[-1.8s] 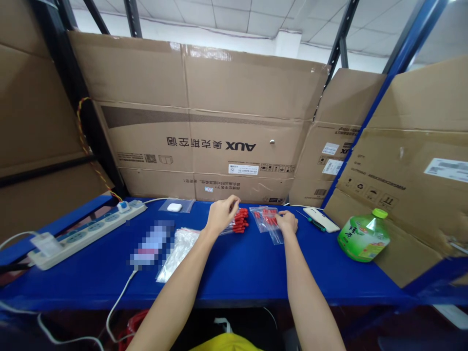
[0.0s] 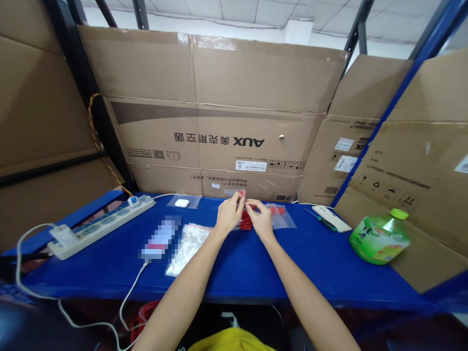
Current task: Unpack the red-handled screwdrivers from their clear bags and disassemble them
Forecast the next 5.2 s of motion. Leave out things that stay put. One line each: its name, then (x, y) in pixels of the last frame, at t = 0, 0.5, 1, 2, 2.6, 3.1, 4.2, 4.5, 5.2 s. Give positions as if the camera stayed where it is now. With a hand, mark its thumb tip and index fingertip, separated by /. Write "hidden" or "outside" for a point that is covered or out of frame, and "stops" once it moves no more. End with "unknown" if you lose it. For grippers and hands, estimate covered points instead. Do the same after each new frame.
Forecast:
clear zip bag: (238, 199) (239, 201) (243, 205) (248, 201) (243, 203) (242, 203) (243, 206) stops
bunch of red-handled screwdrivers: (241, 196) (244, 199) (246, 202) (252, 201) (249, 203) (249, 203) (249, 205) stops
left hand: (244, 200)/(244, 202) (245, 201)/(245, 204) (246, 204)/(246, 207) (240, 194)/(236, 193) (237, 194)/(235, 195) (236, 196)/(235, 197) (236, 197)/(234, 204) (237, 198)/(233, 209) (233, 194)/(229, 208)
right hand: (248, 206)/(246, 206) (249, 204)/(249, 206) (253, 204)/(254, 208) (261, 202)/(262, 203) (254, 207)/(254, 197) (251, 211)/(252, 200) (249, 211)/(253, 201) (250, 209)/(251, 207) (250, 211)/(249, 208)

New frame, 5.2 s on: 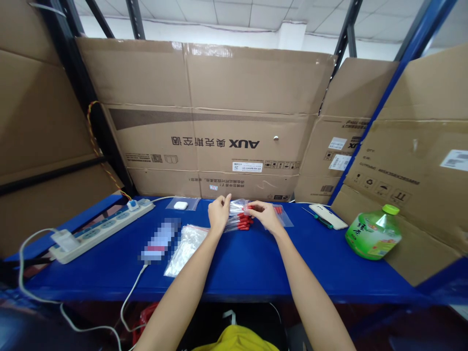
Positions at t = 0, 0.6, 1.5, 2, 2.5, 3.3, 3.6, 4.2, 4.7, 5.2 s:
clear zip bag: (237, 207) (235, 208) (219, 190) (228, 191) (236, 196) (241, 194) (241, 197) (208, 185) (207, 194) (206, 194)
red-handled screwdriver: hidden hidden hidden hidden hidden (225, 244) (225, 244) (225, 244) (229, 237) (235, 243)
left hand: (230, 195)/(226, 209) (229, 196)/(226, 209) (209, 193)/(210, 197) (219, 196)/(215, 198) (227, 197)/(223, 197) (219, 196)/(224, 199) (226, 193)/(229, 200) (194, 189)/(199, 192) stops
right hand: (246, 211)/(246, 208) (244, 216)/(245, 210) (248, 208)/(245, 208) (244, 211)/(244, 206) (245, 207)/(250, 201) (257, 199)/(258, 201) (254, 200)/(260, 197) (225, 233)/(227, 227) (234, 242)/(226, 234) (247, 244)/(245, 237)

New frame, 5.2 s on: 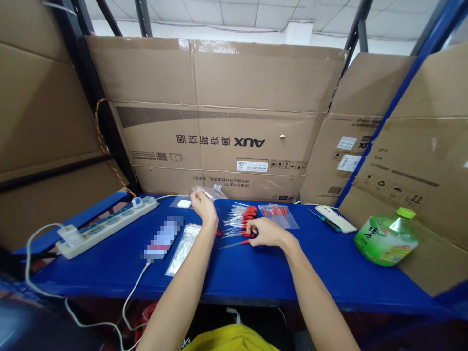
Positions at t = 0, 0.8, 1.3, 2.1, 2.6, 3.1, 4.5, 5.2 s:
clear zip bag: (210, 193) (210, 194) (210, 194) (241, 199) (248, 202) (242, 220) stops
left hand: (198, 188)/(203, 193) (198, 187)/(203, 192) (199, 187)/(203, 192) (225, 188)/(226, 191) (235, 191)/(232, 200) (247, 199)/(248, 200) (249, 202)/(250, 204) (250, 202)/(248, 204)
right hand: (251, 244)/(249, 237) (226, 236)/(228, 231) (226, 230)/(226, 228) (254, 204)/(252, 206) (262, 197)/(259, 200) (251, 204)/(250, 209) (251, 206)/(251, 206) (253, 205)/(252, 206)

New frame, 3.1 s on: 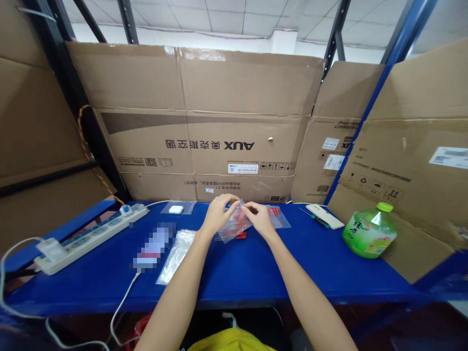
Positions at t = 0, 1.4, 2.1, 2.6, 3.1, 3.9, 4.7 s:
clear zip bag: (234, 222) (234, 223) (234, 223) (233, 220) (236, 224) (190, 255) hidden
left hand: (239, 202)/(239, 202) (240, 204)/(241, 207) (241, 204)/(240, 207) (239, 202)/(238, 205) (239, 199)/(236, 205) (197, 218)/(197, 216) (231, 184)/(231, 186)
right hand: (242, 207)/(242, 212) (243, 208)/(243, 209) (244, 207)/(244, 208) (246, 205)/(247, 209) (248, 204)/(247, 208) (276, 197)/(274, 195) (266, 204)/(269, 201)

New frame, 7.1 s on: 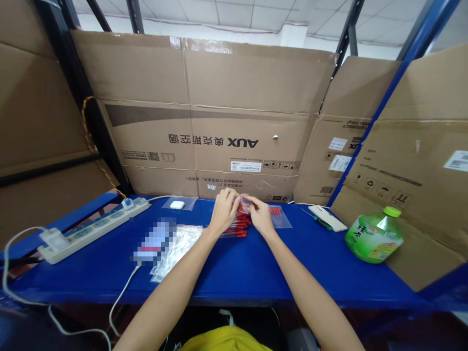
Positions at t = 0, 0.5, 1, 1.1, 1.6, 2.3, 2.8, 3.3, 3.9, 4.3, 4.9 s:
clear zip bag: (243, 204) (246, 202) (245, 203) (246, 202) (245, 204) (242, 206) (242, 205) (243, 206) (241, 207) (216, 188) (226, 193)
red-handled screwdriver: (244, 207) (246, 202) (246, 202) (246, 201) (246, 202) (246, 204) (246, 203) (247, 205) (247, 206) (254, 199) (240, 225)
left hand: (239, 199)/(240, 199) (243, 205)/(242, 200) (242, 205)/(240, 201) (242, 204)/(240, 201) (242, 204)/(239, 202) (245, 205)/(244, 206) (240, 200)/(242, 199) (240, 200)/(243, 200) (239, 201)/(239, 202) (207, 190)/(208, 189) (219, 195)/(220, 192)
right hand: (250, 204)/(242, 197) (254, 200)/(252, 197) (253, 206)/(251, 197) (254, 206)/(252, 196) (255, 205)/(252, 198) (250, 205)/(249, 200) (250, 204)/(249, 199) (250, 205)/(251, 204) (248, 207)/(248, 205) (258, 200)/(258, 198) (241, 226)/(240, 225)

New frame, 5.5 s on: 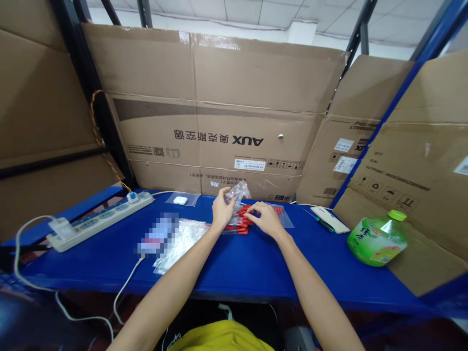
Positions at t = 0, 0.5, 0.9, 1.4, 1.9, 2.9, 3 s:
clear zip bag: (237, 193) (250, 196) (248, 197) (252, 195) (254, 195) (246, 226) (247, 228)
left hand: (236, 198)/(231, 189) (244, 196)/(243, 192) (241, 193)/(237, 189) (250, 203)/(248, 202) (239, 190)/(239, 188) (246, 203)/(244, 196) (248, 205)/(246, 198)
right hand: (246, 215)/(248, 215) (262, 197)/(266, 191) (267, 196)/(269, 189) (272, 193)/(271, 193) (274, 192)/(273, 192) (256, 202)/(252, 205) (253, 205)/(250, 208)

